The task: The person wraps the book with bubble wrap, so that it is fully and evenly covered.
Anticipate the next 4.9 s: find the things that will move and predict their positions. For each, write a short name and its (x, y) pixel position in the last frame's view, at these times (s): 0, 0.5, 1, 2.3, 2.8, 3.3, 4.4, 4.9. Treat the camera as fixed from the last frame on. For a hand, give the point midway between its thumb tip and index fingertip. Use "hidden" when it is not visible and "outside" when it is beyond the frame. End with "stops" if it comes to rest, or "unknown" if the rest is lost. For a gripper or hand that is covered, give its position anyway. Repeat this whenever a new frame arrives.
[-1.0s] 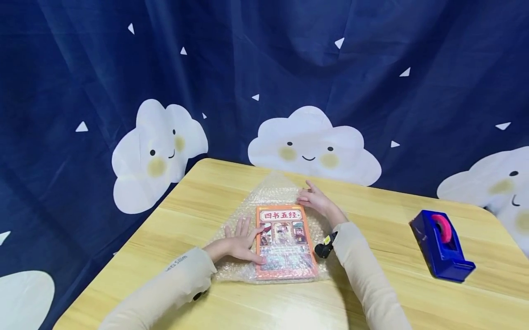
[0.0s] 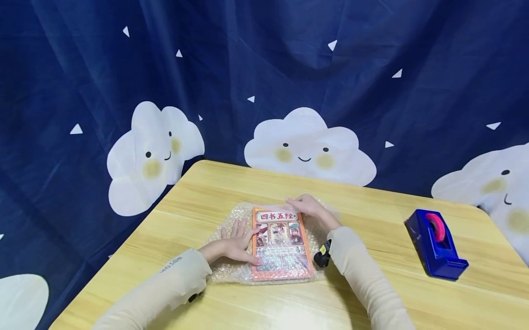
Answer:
right hand: (292, 205) (284, 220) (279, 225) (274, 230) (276, 230) (303, 231) (308, 228) (297, 231)

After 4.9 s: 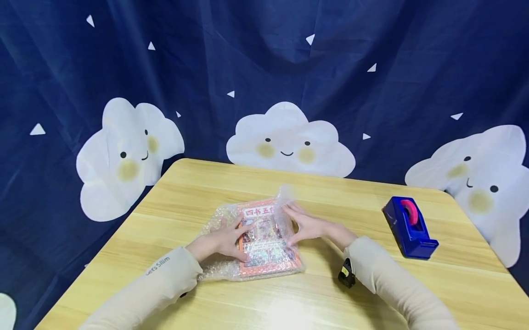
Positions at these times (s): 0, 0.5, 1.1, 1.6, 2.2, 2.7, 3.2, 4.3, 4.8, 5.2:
left hand: (251, 243) (252, 242) (251, 242) (251, 241) (251, 241) (250, 241) (243, 238) (201, 228) (232, 222) (236, 215)
right hand: (282, 225) (272, 234) (263, 207) (260, 208) (256, 214) stops

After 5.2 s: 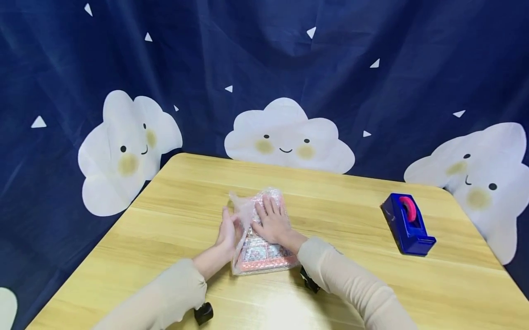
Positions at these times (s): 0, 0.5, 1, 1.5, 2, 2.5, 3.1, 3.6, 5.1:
left hand: (234, 211) (247, 209) (256, 208) (272, 217) (277, 226) stops
right hand: (252, 212) (254, 212) (267, 194) (278, 189) (288, 187) (306, 198) (354, 207) (391, 221) (436, 221)

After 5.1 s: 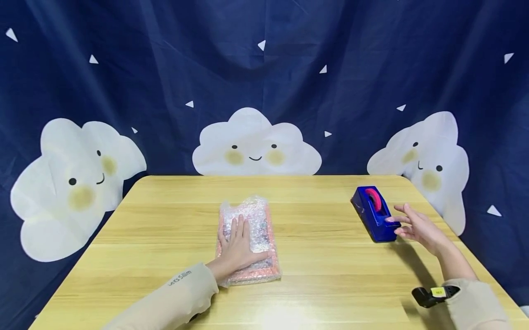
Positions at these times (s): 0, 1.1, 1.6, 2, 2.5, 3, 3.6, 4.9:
right hand: (398, 207) (402, 215) (404, 215) (405, 217) (400, 221) (402, 220) (389, 222) (388, 224)

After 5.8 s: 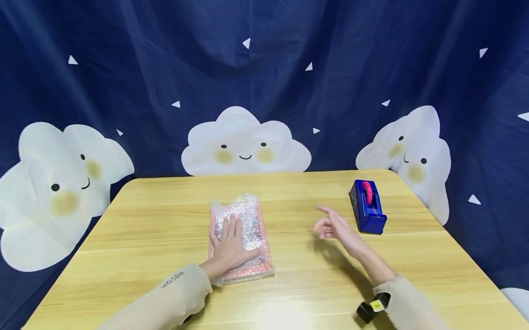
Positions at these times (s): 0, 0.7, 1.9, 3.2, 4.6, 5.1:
strip of clear tape: (317, 221) (270, 222) (254, 226) (254, 229) (257, 228) (258, 228)
right hand: (322, 209) (275, 211) (250, 221) (247, 230) stops

